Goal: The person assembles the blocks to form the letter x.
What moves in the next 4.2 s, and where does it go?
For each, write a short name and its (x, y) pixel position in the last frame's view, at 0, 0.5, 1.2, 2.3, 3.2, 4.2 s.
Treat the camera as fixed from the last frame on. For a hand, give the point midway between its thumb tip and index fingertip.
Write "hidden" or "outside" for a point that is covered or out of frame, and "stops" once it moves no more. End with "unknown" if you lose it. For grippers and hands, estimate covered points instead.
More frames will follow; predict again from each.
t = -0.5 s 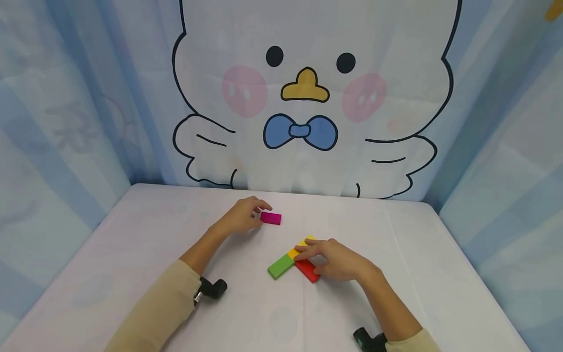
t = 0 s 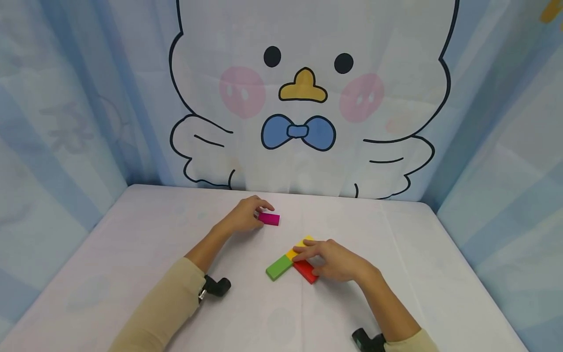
magenta rectangular block: (269, 219) (269, 219) (269, 220) (273, 232) (277, 240) (281, 243)
left hand: (271, 217) (272, 217) (272, 219) (276, 231) (278, 238) (284, 241)

